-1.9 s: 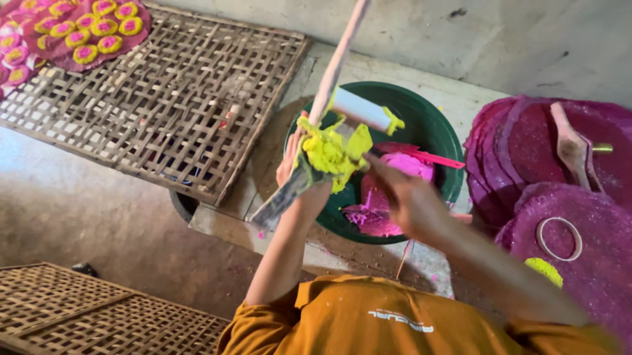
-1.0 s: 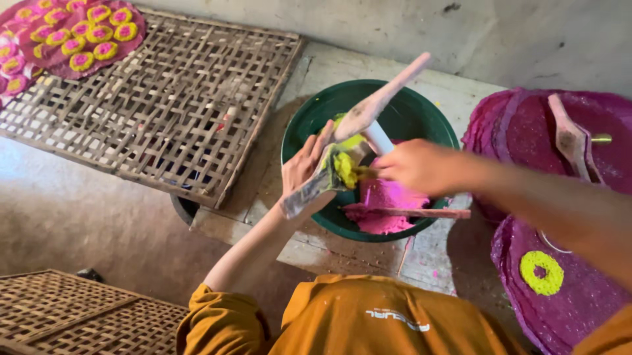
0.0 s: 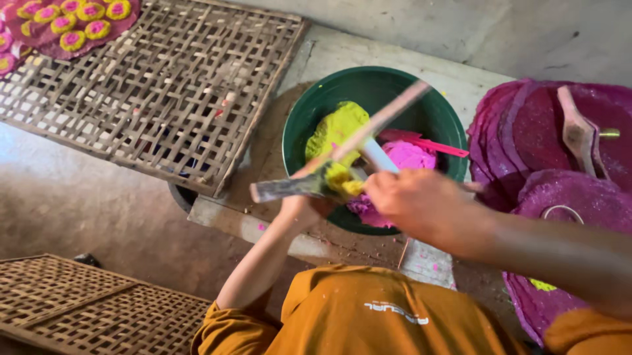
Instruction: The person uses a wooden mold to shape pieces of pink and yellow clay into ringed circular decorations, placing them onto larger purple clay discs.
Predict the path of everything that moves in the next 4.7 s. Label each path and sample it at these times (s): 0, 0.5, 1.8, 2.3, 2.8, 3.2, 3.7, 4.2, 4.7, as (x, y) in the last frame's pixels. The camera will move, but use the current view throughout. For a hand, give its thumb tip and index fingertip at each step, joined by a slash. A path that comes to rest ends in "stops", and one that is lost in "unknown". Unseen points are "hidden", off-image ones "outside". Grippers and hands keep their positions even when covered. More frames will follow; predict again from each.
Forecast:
wooden press half with brass barrel: (326, 181) (300, 162) (443, 272) (623, 315) outside outside (612, 307) (598, 259) (593, 256)
wooden press half with white plunger: (359, 138) (306, 99) (614, 337) outside outside outside outside outside outside
wooden spatula stick: (361, 185) (370, 195) (346, 175) stops
thin white ring mold: (561, 221) (561, 221) (561, 221) (561, 221) (561, 221) (563, 255) (572, 262) stops
round tray stacked with purple discs: (573, 237) (573, 237) (573, 237) (573, 237) (566, 271) (588, 285) stops
left hand: (339, 190)/(330, 149) (319, 158)/(305, 136) (458, 290)/(466, 261) (622, 344)/outside (512, 225)/(496, 190) (518, 272)/(537, 264) (586, 208)/outside (562, 176)/(577, 182) (558, 175)/(570, 184)
right hand: (391, 198)/(386, 188) (381, 207)/(371, 188) (578, 350)/(617, 337) outside outside outside outside/(601, 344) outside outside/(631, 308)

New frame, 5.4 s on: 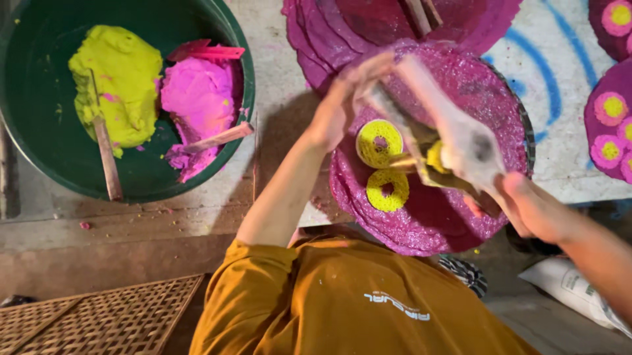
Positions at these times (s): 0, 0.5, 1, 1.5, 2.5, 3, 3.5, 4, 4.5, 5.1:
wooden press half with brass barrel: (427, 156) (560, 169) (449, 137) (402, 89) (432, 103) (597, 173) (539, 183) (352, 306) (8, 275) (32, 118)
wooden press half with white plunger: (472, 148) (629, 197) (493, 127) (428, 69) (461, 87) outside (573, 187) (391, 341) (206, 232) outside
wooden spatula stick: (104, 143) (104, 143) (104, 143) (104, 143) (104, 143) (104, 143) (104, 143) (104, 143) (104, 143) (138, 148)
thin white ring mold: (379, 143) (391, 126) (399, 99) (399, 99) (399, 99) (418, 95) (453, 70) stops
left hand: (365, 80)/(391, 55) (380, 155)/(395, 85) (411, 51)/(457, 33) outside/(356, 15) (348, 23)/(397, 15) (418, 119)/(410, 55) (491, 198)/(552, 151) (343, 318)/(361, 291) (54, 302)/(94, 277) (58, 105)/(18, 89)
right hand: (511, 169)/(476, 200) outside/(526, 195) (493, 161)/(459, 179) (451, 91)/(453, 134) (495, 104)/(485, 138) outside/(567, 179) (542, 234)/(536, 219) outside/(406, 298) (233, 191)/(217, 184) (164, 97)/(135, 81)

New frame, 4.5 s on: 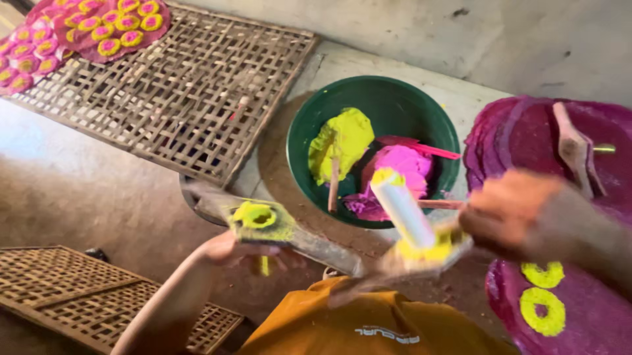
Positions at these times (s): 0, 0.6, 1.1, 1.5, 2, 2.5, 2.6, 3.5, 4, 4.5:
wooden press half with brass barrel: (261, 221) (290, 136) (292, 144) (289, 138) (306, 153) (309, 166) (291, 157) (287, 126) (293, 123) (347, 168)
wooden press half with white plunger: (425, 254) (289, 80) (292, 91) (286, 84) (329, 105) (337, 126) (317, 116) (295, 74) (292, 69) (419, 120)
wooden spatula stick: (335, 177) (343, 185) (348, 192) (353, 196) (393, 168) (346, 166) (362, 158) (335, 158) (340, 165) (352, 171)
left hand: (278, 254)/(297, 251) (309, 135)/(296, 119) (311, 141)/(297, 123) (306, 130)/(294, 115) (325, 154)/(315, 114) (318, 152)/(327, 136) (312, 167)/(306, 135) (304, 125)/(292, 100) (300, 127)/(287, 96) (352, 204)/(363, 206)
right hand: (467, 235)/(458, 225) (371, 157)/(357, 140) (371, 138)/(361, 124) (358, 195)/(347, 180) (410, 168)/(395, 168) (374, 180)/(360, 164) (394, 170)/(376, 145) (345, 173)/(336, 143) (351, 180)/(345, 154) (425, 140)/(392, 102)

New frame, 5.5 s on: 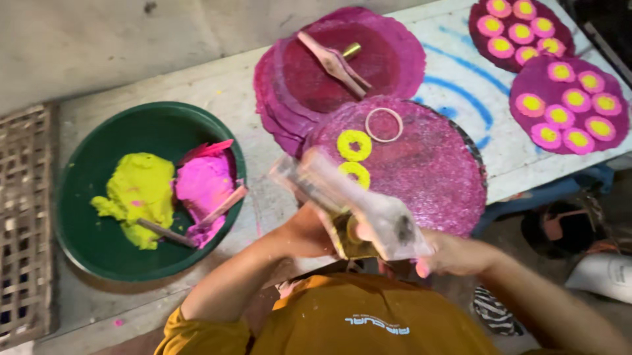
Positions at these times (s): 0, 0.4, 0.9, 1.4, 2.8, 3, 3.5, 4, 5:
wooden press half with brass barrel: (351, 229) (488, 175) (462, 157) (406, 164) (327, 171) (336, 181) (402, 144) (416, 138) (348, 137)
wooden press half with white plunger: (391, 225) (542, 187) (510, 166) (442, 167) (339, 155) (347, 164) (429, 129) (445, 127) (354, 120)
thin white ring mold: (384, 124) (384, 124) (384, 124) (384, 124) (384, 124) (384, 124) (335, 192) (332, 156) (334, 152)
round tray stacked with purple discs: (397, 177) (397, 176) (384, 168) (366, 165) stops
left hand: (345, 257)/(367, 218) (329, 142)/(325, 137) (331, 220)/(294, 217) (332, 196)/(316, 164) (243, 132)/(263, 138) (257, 142)/(274, 146) (340, 212)/(321, 161) (343, 162)/(319, 118) (273, 97)/(294, 107)
right hand: (416, 272)/(378, 249) (503, 241)/(475, 203) (487, 216)/(459, 189) (444, 202)/(411, 198) (362, 162)/(382, 183) (376, 167)/(394, 192) (457, 146)/(425, 164) (470, 146)/(433, 168) (371, 122)/(383, 137)

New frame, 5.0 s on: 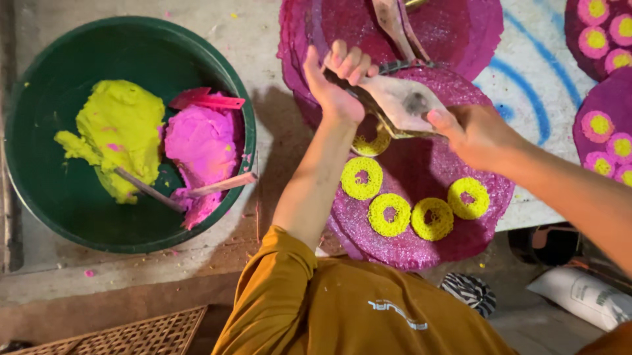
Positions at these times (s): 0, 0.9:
wooden press half with brass barrel: (393, 123) (493, 124)
wooden press half with white plunger: (409, 103) (523, 124)
left hand: (308, 44)/(334, 65) (378, 150)/(350, 99)
right hand: (431, 112)/(434, 130) (542, 162)/(478, 157)

